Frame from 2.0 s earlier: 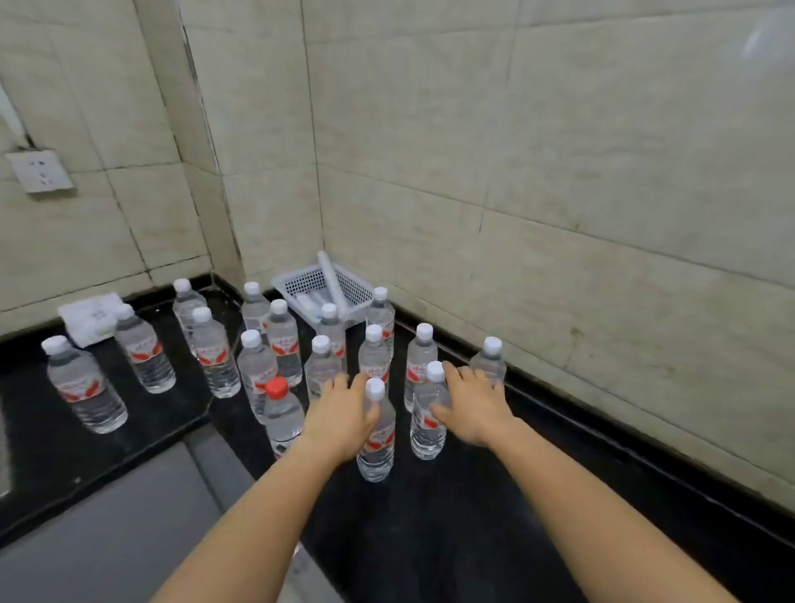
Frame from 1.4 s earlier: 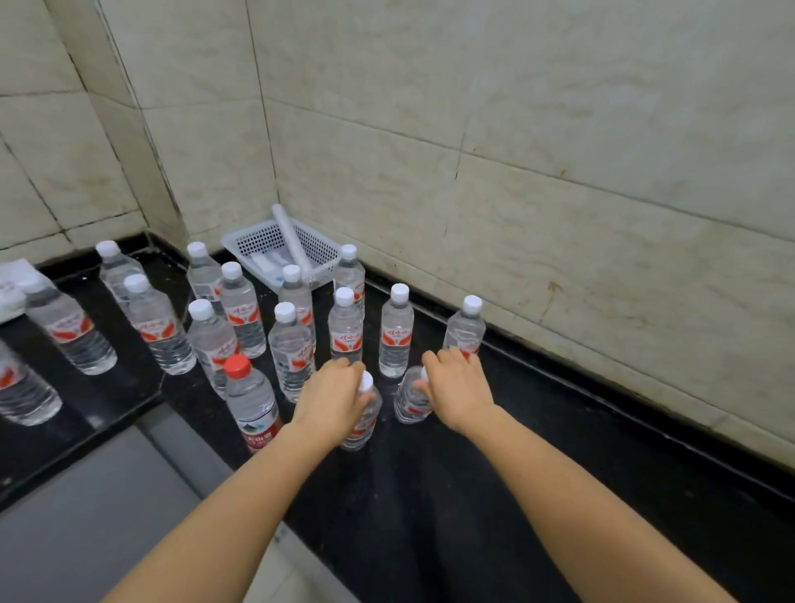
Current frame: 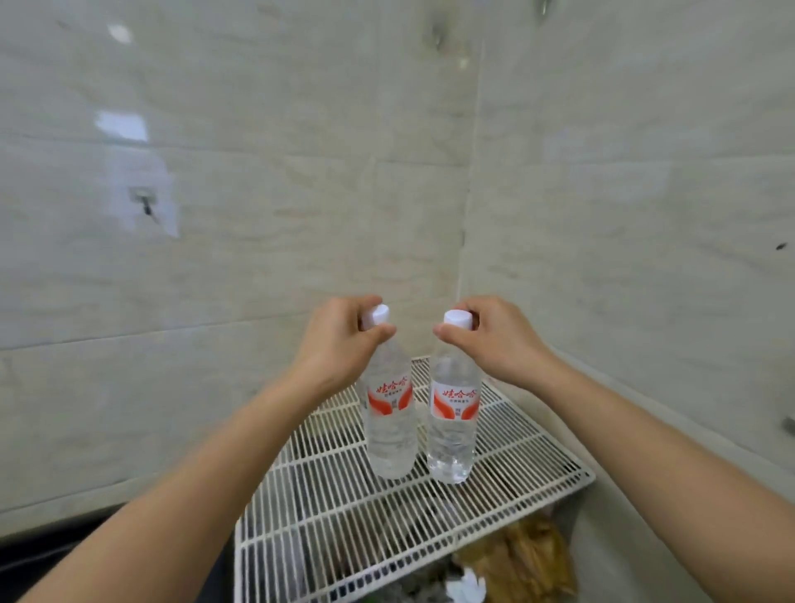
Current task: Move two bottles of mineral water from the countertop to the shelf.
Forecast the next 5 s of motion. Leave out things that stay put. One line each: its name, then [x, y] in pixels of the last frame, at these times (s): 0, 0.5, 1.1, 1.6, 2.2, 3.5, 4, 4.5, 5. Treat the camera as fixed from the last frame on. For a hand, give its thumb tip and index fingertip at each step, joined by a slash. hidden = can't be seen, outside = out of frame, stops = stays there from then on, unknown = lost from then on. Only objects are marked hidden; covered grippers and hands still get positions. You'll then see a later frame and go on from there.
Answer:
white-capped water bottle: [389, 398] [431, 335] [432, 329] stops
white-capped water bottle: [453, 400] [465, 340] [460, 327] [463, 320] stops
left hand: [394, 322]/[376, 295] [439, 288]/[429, 272] [443, 284]/[432, 273] [433, 294]/[427, 273] [306, 406]/[298, 382] unknown
right hand: [435, 325]/[455, 336] [456, 287]/[468, 291] [452, 284]/[463, 288] [456, 296]/[468, 271] [358, 405]/[366, 381] outside outside outside outside

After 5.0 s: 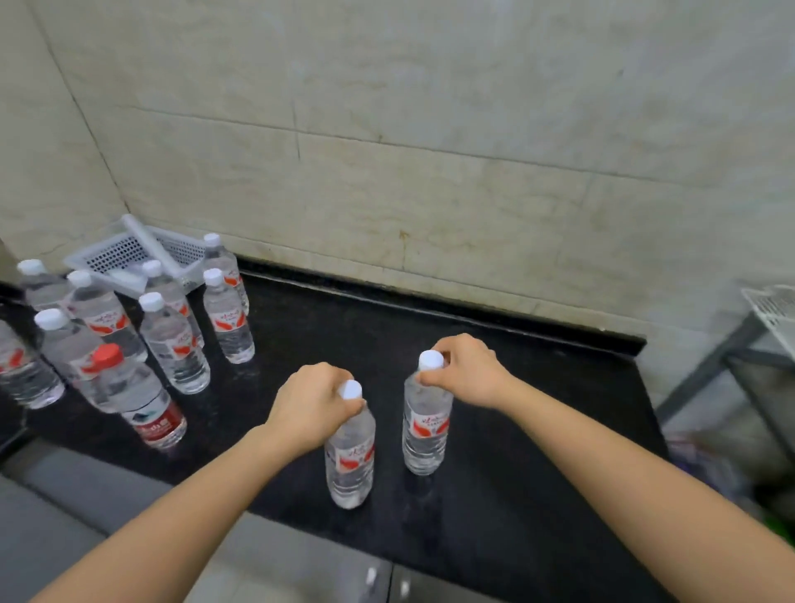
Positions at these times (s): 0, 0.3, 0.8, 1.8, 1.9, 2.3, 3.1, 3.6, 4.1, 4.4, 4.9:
white-capped water bottle: [350, 450] [508, 487] outside outside outside outside outside outside stops
white-capped water bottle: [426, 418] [601, 495] outside outside outside outside outside outside stops
left hand: [359, 400]/[346, 407] [541, 449]/[522, 450] outside outside outside outside outside outside outside [765, 444]/[698, 396] [323, 545]/[282, 499]
right hand: [417, 374]/[431, 372] [621, 451]/[643, 454] outside outside outside outside outside outside outside outside/[775, 372] [397, 500]/[391, 447]

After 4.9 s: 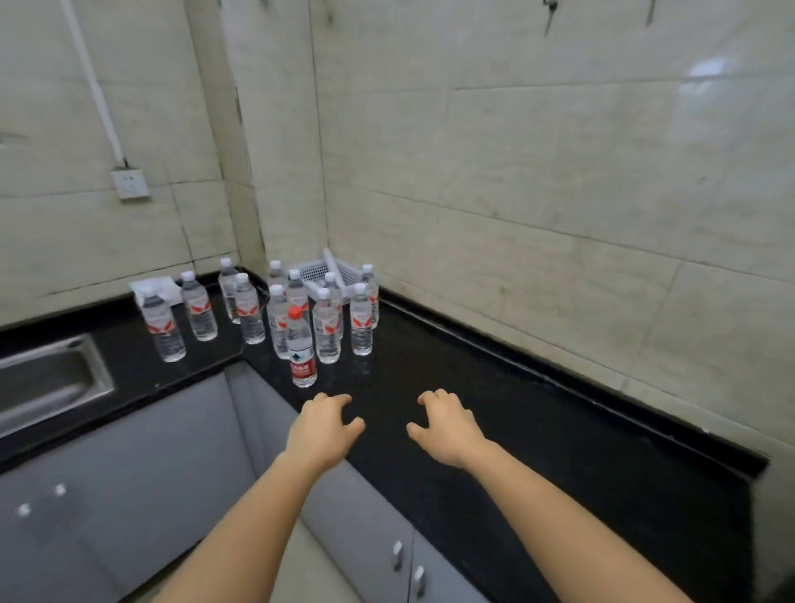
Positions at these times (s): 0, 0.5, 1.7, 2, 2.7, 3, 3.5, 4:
red-capped water bottle: [301, 348] [301, 348] [299, 352] [307, 367] [476, 402] [673, 428] outside outside
white-capped water bottle: [327, 328] [327, 328] [328, 333] [354, 372] [530, 425] outside outside outside
left hand: [359, 415]/[348, 391] [298, 345]/[296, 337] [300, 324]/[290, 324] [313, 331]/[296, 331] [498, 351]/[497, 341] [767, 351]/[729, 308] outside outside
right hand: [409, 420]/[419, 397] [334, 350]/[344, 335] [323, 315]/[331, 309] [343, 339]/[355, 337] [534, 373]/[556, 383] outside outside outside

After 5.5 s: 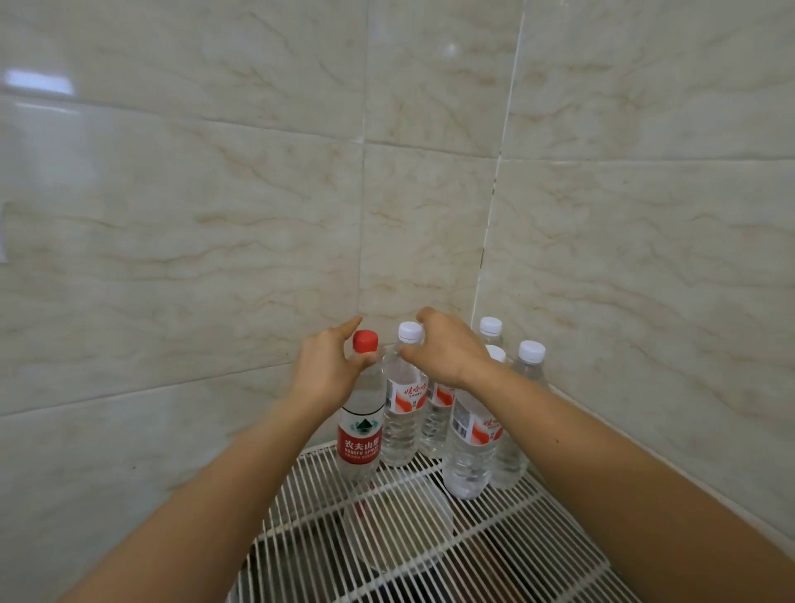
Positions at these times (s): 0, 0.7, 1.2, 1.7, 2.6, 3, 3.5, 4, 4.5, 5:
red-capped water bottle: [361, 410] [365, 393] stops
white-capped water bottle: [405, 395] [407, 368] stops
left hand: [380, 349]/[354, 310] outside unknown
right hand: [401, 345]/[415, 325] outside unknown

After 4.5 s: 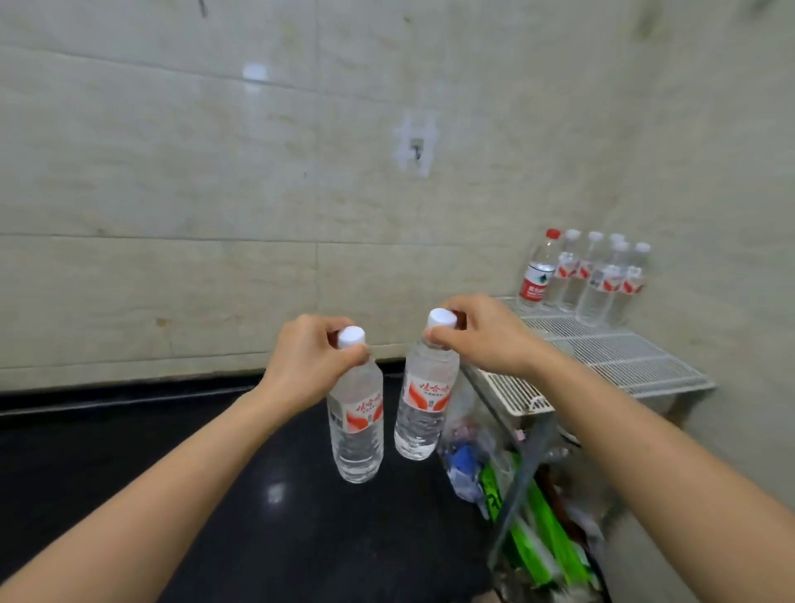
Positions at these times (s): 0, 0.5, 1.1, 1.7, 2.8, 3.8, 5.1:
white-capped water bottle: [355, 408] [494, 308] [556, 282] [563, 280] [565, 271] stops
white-capped water bottle: [426, 389] [552, 305] [591, 276] stops
left hand: [365, 351]/[353, 359] [521, 253]/[507, 257] [574, 244]/[562, 249] [582, 245]/[576, 245] [554, 245]/[542, 238] [1, 563]/outside outside
right hand: [425, 335]/[446, 341] [560, 252]/[577, 260] [597, 243]/[606, 245] [590, 248]/[598, 247] [575, 235]/[569, 230] [109, 508]/[111, 472] outside

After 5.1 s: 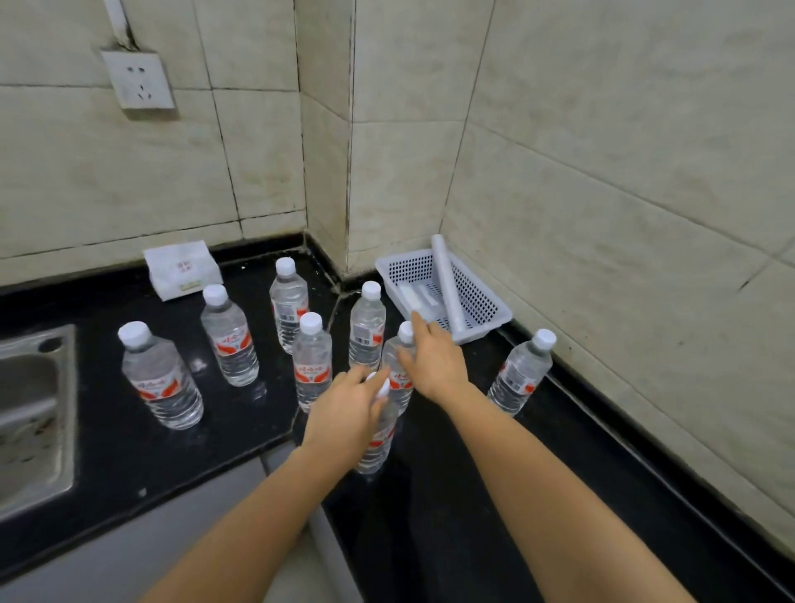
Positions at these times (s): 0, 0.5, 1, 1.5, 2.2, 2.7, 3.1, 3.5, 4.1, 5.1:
white-capped water bottle: [376, 429] [370, 435] [368, 573] hidden hidden hidden hidden hidden hidden hidden
white-capped water bottle: [399, 369] [409, 387] [471, 558] outside hidden hidden hidden hidden hidden hidden
left hand: [386, 389]/[390, 354] [383, 400]/[371, 393] [402, 509]/[381, 505] outside unknown
right hand: [400, 345]/[416, 310] [413, 370]/[424, 366] [475, 527]/[490, 522] outside unknown

